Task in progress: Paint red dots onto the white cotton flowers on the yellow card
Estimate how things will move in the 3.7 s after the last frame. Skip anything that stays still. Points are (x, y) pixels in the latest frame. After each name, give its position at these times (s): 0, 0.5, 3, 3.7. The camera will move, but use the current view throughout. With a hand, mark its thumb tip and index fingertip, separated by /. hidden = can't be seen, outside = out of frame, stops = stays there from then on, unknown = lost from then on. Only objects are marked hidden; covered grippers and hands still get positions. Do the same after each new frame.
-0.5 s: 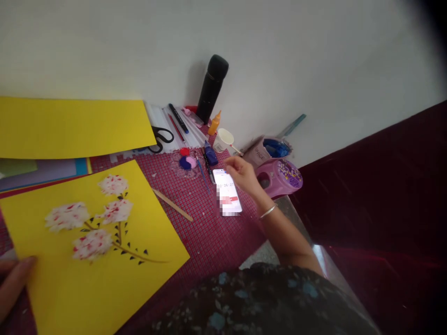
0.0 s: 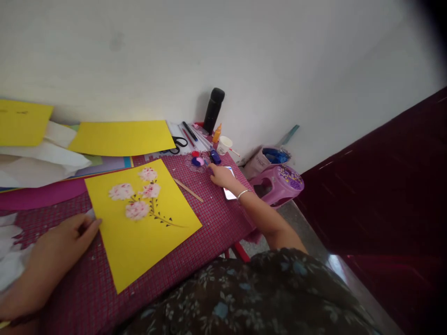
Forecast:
thin blue paintbrush: (207, 166) (209, 173) (217, 163) (211, 166)
yellow card with cotton flowers: hidden (146, 211) (142, 204) (147, 199)
right hand: (213, 175)/(208, 168) (211, 176)/(206, 174) (219, 162)/(214, 161) (215, 165)/(210, 166)

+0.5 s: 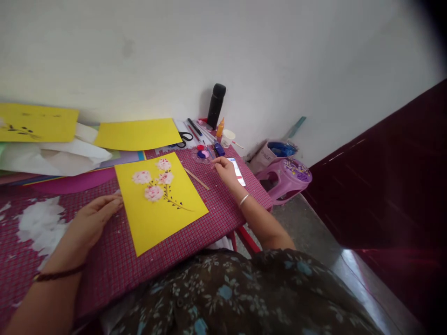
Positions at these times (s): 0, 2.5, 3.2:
thin blue paintbrush: (214, 163) (221, 154) (215, 156)
yellow card with cotton flowers: (159, 197) (155, 192) (159, 187)
left hand: (122, 199)/(121, 200) (128, 190)/(125, 193) (130, 187)/(129, 190)
right hand: (216, 166)/(211, 164) (222, 152)/(218, 153) (219, 155)/(215, 157)

